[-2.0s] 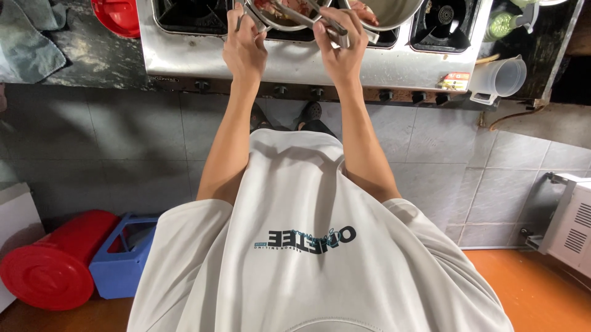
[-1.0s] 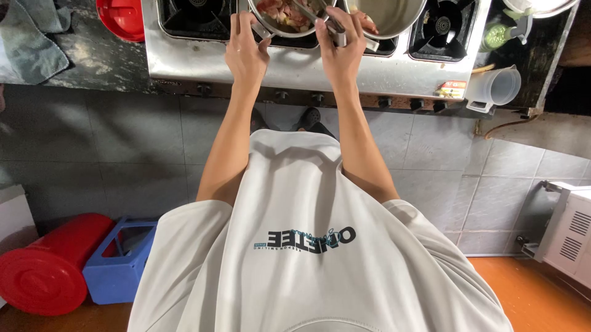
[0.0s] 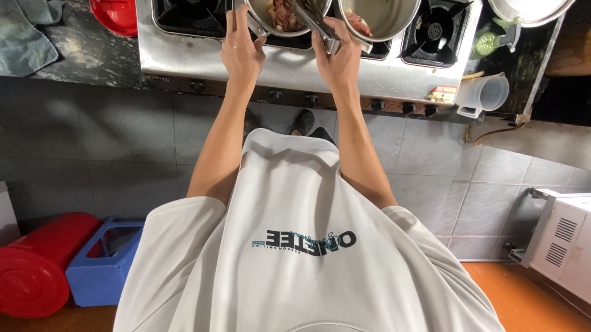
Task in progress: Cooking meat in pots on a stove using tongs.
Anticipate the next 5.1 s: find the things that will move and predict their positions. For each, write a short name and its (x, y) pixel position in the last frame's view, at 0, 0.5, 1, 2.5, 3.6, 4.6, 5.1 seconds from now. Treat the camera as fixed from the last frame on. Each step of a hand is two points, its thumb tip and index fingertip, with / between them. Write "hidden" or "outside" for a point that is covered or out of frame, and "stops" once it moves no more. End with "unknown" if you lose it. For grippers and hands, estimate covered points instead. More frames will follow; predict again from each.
metal tongs: (312, 18) (310, 19) (301, 24) (290, 36) (283, 37) (293, 37) (295, 36)
right hand: (316, 31)/(323, 20) (314, 34)/(321, 22) (309, 40)/(316, 24) (288, 52)/(292, 36) (283, 56)/(288, 33) (294, 53)/(297, 42) (297, 50)/(299, 43)

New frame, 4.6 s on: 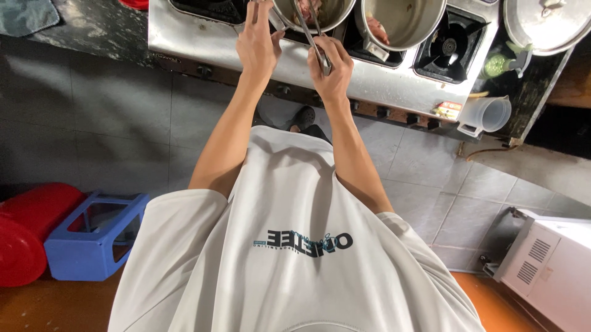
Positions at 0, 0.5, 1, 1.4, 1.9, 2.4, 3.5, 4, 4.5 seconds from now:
metal tongs: (312, 31) (315, 31) (333, 30) (341, 29) (331, 36) (330, 31) (372, 6) (423, 15) (431, 8)
pale pink bony meat chunks: (307, 9) (306, 13) (305, 12) (311, 13) (306, 12) (304, 11) outside hidden hidden
left hand: (280, 29)/(269, 1) (281, 29)/outside (281, 31)/(267, 2) (282, 30)/(269, 2) (283, 29)/(271, 2) (284, 30)/(270, 4) (298, 31)/(296, 20) (357, 48)/(353, 62) (357, 33)/(349, 52)
right hand: (311, 48)/(316, 37) (314, 46)/(317, 38) (339, 41)/(338, 34) (351, 39)/(349, 32) (330, 46)/(335, 38) (340, 43)/(344, 36) (398, 19)/(388, 18) (442, 15)/(434, 14) (456, 1)/(452, 5)

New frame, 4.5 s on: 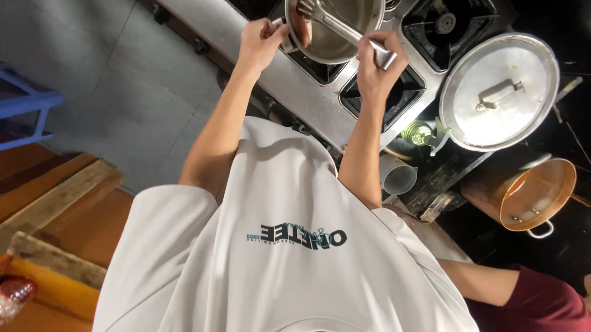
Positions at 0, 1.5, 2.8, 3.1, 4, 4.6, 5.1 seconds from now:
metal tongs: (345, 31) (330, 29) (340, 26) (334, 27) (309, 27) outside outside
reddish meat piece with fat: (302, 24) (317, 4) (306, 6) stops
left hand: (286, 26)/(273, 41) (281, 19)/(275, 33) (280, 18)/(273, 34) (281, 19)/(272, 37) (226, 6)/(215, 8) outside outside
right hand: (370, 38)/(367, 40) (324, 31)/(334, 24) (337, 30)/(349, 23) (330, 34)/(342, 23) (310, 34)/(318, 24) outside outside

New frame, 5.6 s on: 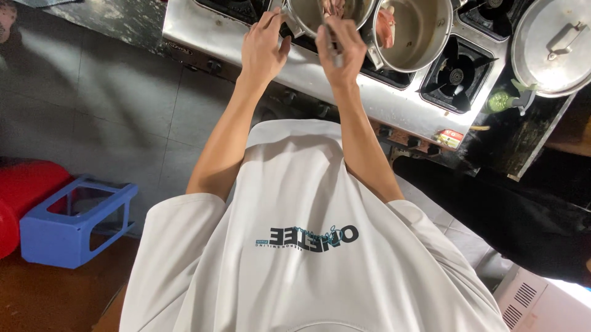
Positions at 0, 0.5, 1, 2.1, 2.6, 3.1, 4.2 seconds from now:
metal tongs: (332, 30) (388, 20) (394, 21) (336, 34) (433, 30) (351, 65) (349, 31)
pale pink bony meat chunks: (332, 7) (307, 5) stops
left hand: (287, 38)/(283, 16) outside unknown
right hand: (321, 27)/(324, 19) (395, 20)/(390, 18) (400, 24)/(399, 20) (356, 78)/(361, 42) (413, 51)/(393, 54) (362, 81)/(352, 83) (345, 38)/(356, 27)

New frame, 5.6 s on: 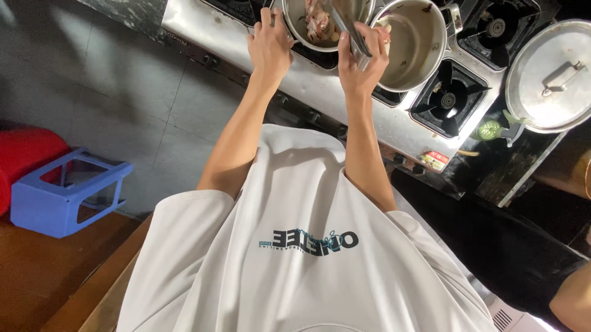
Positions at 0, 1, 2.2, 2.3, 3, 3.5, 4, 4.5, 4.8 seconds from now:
metal tongs: (347, 26) (337, 41) (326, 38) (324, 40) (353, 63) (419, 75) (426, 70) (413, 79) (420, 79)
pale pink bony meat chunks: (319, 22) (323, 26) (313, 20) (311, 22) (317, 37) hidden hidden hidden hidden
reddish meat piece with fat: (383, 35) (383, 35) (383, 35) (383, 35) (383, 35) (383, 35) (381, 57) (388, 57) (394, 56)
left hand: (289, 42)/(274, 8) (295, 47)/(279, 9) (288, 19)/outside (288, 20)/outside (293, 36)/(290, 26) (349, 76)/(342, 70) (357, 73)/(351, 72) (357, 76)/(351, 83) (359, 77)/(352, 85)
right hand: (347, 34)/(356, 26) (333, 46)/(345, 34) (324, 44)/(336, 34) (323, 45)/(335, 35) (351, 69)/(362, 60) (413, 80)/(422, 68) (424, 73)/(433, 65) (411, 82)/(417, 76) (415, 83)/(423, 79)

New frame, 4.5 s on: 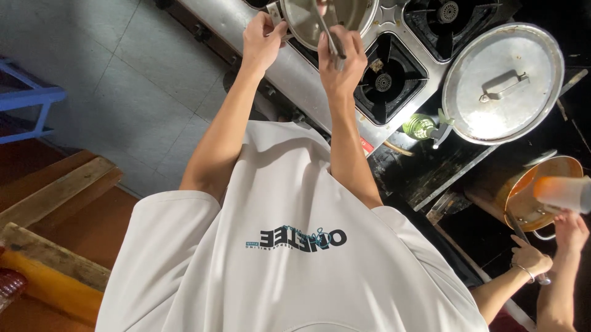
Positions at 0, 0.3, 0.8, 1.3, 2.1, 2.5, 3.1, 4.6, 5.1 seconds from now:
metal tongs: (329, 30) (333, 29) (340, 32) (332, 21) (336, 10) (349, 5) (349, 10) outside outside
reddish meat piece with fat: (321, 6) (325, 5) (319, 6) (331, 2) outside outside outside (337, 1) (337, 1)
left hand: (284, 21)/(277, 29) (285, 23)/(279, 32) (287, 23)/(282, 28) (272, 19)/(266, 13) (277, 17)/(269, 6) (273, 19)/(267, 11) (281, 17)/(275, 9) outside outside
right hand: (326, 32)/(333, 27) (328, 34)/(336, 29) (333, 34)/(341, 30) (329, 25)/(335, 19) (330, 12)/(337, 3) (345, 6)/outside (351, 8)/(354, 3) outside outside

